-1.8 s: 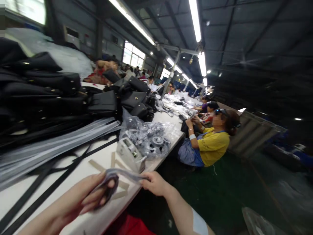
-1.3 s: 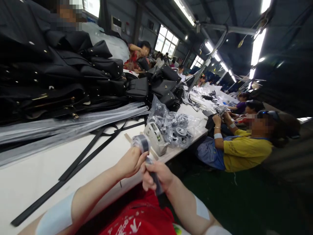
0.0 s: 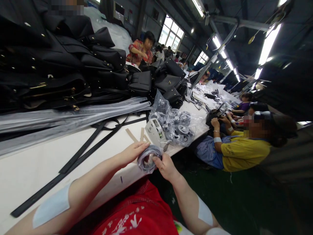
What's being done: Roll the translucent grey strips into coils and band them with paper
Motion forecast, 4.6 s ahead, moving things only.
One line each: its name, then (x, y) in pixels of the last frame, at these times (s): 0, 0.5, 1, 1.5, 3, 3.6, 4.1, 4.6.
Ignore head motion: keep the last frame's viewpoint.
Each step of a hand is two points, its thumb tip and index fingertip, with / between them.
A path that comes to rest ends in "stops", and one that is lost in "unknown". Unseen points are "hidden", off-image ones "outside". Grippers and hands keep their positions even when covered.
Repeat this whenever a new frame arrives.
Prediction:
translucent grey strip coil: (149, 159) (146, 157) (145, 161) (147, 161) (125, 135) stops
tan and white paper band: (134, 161) (134, 161) (134, 161) (134, 161) (134, 161) (134, 161) (132, 161) (143, 153)
tan paper strip: hidden hidden hidden hidden (134, 161) (134, 161) (132, 161) (143, 153)
left hand: (151, 143)/(152, 153) (151, 143)/(153, 144) (152, 145)/(154, 150) (151, 142)/(153, 148) (126, 123)/(128, 121) (133, 128)/(134, 127) (128, 124)/(129, 122) (129, 125)/(130, 124)
right hand: (152, 158)/(150, 158) (150, 161)/(148, 158) (148, 162)/(145, 157) (149, 160)/(147, 158) (151, 146)/(149, 146) (157, 147)/(155, 147) (143, 162)/(143, 156) (151, 153)/(148, 153)

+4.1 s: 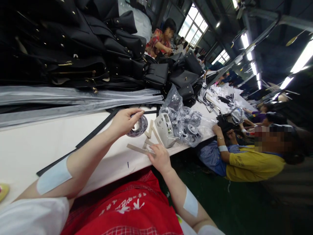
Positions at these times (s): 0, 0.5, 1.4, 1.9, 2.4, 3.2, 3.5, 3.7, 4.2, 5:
translucent grey strip coil: (137, 125) (139, 125) (148, 145) (159, 155) (161, 155) (148, 165) stops
tan and white paper band: (140, 150) (153, 144) (160, 144) (169, 144) (171, 146) (171, 165) (169, 165) (169, 164) stops
tan paper strip: (140, 150) (153, 144) hidden hidden hidden (171, 165) (169, 165) stops
left hand: (143, 113)/(143, 112) (144, 115)/(144, 114) (155, 136)/(157, 136) (166, 149)/(160, 156) (166, 149)/(166, 153) (167, 152)/(162, 159) (168, 153)/(162, 160) (168, 153)/(162, 161) (167, 152)/(162, 161) (165, 153)/(161, 159)
right hand: (149, 153)/(150, 148) (160, 146)/(157, 145) (155, 144)/(156, 145) (169, 138)/(164, 144) (168, 142)/(166, 146) (175, 142)/(171, 146) (173, 141)/(169, 145) (171, 141)/(169, 144) stops

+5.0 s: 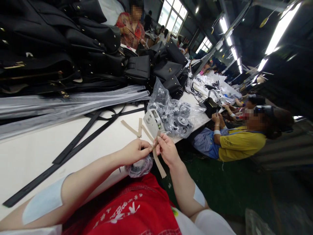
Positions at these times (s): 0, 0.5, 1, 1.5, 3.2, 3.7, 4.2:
translucent grey strip coil: (139, 166) (123, 152) (126, 140) (132, 142) (146, 153) (148, 154) (150, 155)
tan and white paper band: (159, 161) (154, 140) (160, 136) (145, 151) (152, 138) hidden hidden
tan paper strip: (157, 163) (142, 151) (130, 137) stops
left hand: (155, 151)/(151, 158) (139, 142)/(137, 147) (135, 122)/(135, 130) (139, 126)/(139, 131) (152, 139)/(151, 145) unknown
right hand: (158, 137)/(156, 141) (151, 135)/(149, 136) (162, 137)/(159, 128) (145, 147)/(142, 148) (151, 138)/(146, 139) unknown

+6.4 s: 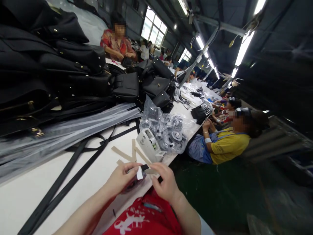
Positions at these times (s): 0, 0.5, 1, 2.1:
translucent grey strip coil: (135, 178) (134, 172) (144, 138) (151, 145)
tan and white paper band: (140, 173) (135, 167) (146, 137) (155, 144)
grey tape dispenser: (151, 146) (150, 145) (152, 145) (149, 131)
left hand: (142, 166)/(143, 168) (138, 160)/(139, 163) (148, 133)/(145, 132) (155, 140)/(157, 138)
right hand: (153, 174)/(150, 165) (158, 160)/(160, 152) (157, 148)/(153, 152) (159, 149)/(157, 153)

